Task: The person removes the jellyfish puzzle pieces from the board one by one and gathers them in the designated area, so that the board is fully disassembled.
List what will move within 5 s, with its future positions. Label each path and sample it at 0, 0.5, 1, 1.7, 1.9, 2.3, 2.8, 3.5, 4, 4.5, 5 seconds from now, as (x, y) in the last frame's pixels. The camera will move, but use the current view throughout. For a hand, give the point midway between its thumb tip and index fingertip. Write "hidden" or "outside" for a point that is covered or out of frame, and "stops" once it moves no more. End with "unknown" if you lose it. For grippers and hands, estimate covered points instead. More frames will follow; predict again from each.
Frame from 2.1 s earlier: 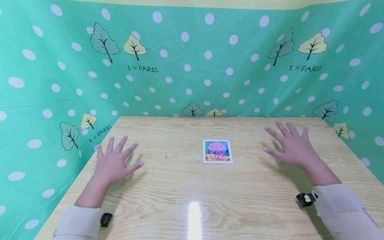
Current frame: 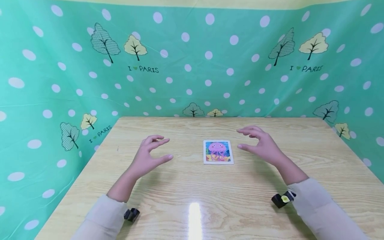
left hand: (167, 148) (179, 150) (189, 149) (199, 149) (200, 148) (203, 150) stops
right hand: (236, 139) (229, 139) (220, 141) (213, 149) stops

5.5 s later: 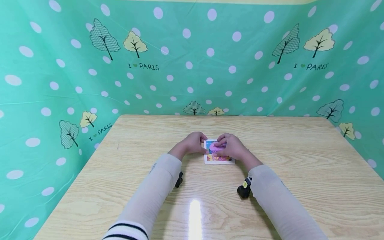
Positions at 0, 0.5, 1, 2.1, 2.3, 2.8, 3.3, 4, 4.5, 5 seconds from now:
blue and pink corner puzzle piece: (211, 144) (210, 144) (210, 141) (195, 139) (192, 138) (186, 138) stops
left hand: (206, 147) (206, 148) (206, 143) (191, 139) (187, 138) (183, 138) (180, 137) (183, 136) (191, 139) (199, 143)

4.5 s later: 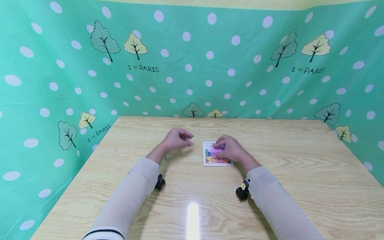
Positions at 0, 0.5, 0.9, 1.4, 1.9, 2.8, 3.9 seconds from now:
left hand: (190, 141) (198, 145) (205, 151) (206, 156) stops

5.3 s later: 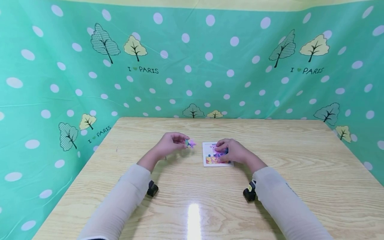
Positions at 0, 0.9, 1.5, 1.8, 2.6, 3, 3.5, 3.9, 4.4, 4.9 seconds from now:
green and pink edge puzzle piece: (190, 143) (173, 137) (172, 137) (171, 137) (172, 139) hidden hidden hidden (171, 139) (171, 139)
left hand: (185, 144) (167, 136) (166, 137) (164, 138) (168, 137) (173, 139) (181, 141) (189, 145) (200, 151) (208, 163)

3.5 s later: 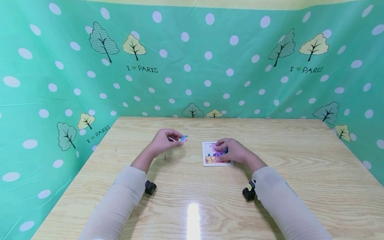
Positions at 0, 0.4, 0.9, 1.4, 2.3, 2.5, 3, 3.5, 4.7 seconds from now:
yellow and orange corner puzzle piece: (209, 160) (209, 160) (209, 160) (209, 160) (210, 159) (209, 159) (209, 158) (207, 158) (191, 145)
left hand: (180, 141) (189, 144) (200, 151) (207, 162) (208, 160) (208, 160) (207, 159) (205, 157) (189, 143)

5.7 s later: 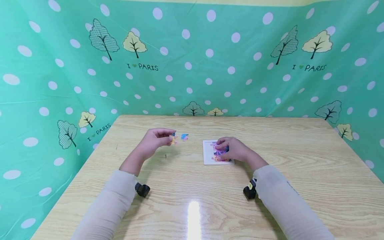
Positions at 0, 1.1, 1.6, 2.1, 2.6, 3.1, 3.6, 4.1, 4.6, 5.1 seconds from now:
yellow and orange corner puzzle piece: (173, 139) (154, 134) (155, 135) stops
left hand: (171, 136) (149, 132) (151, 133) (152, 136) (152, 137) (153, 136) (158, 133) (170, 136) (185, 139) (197, 144)

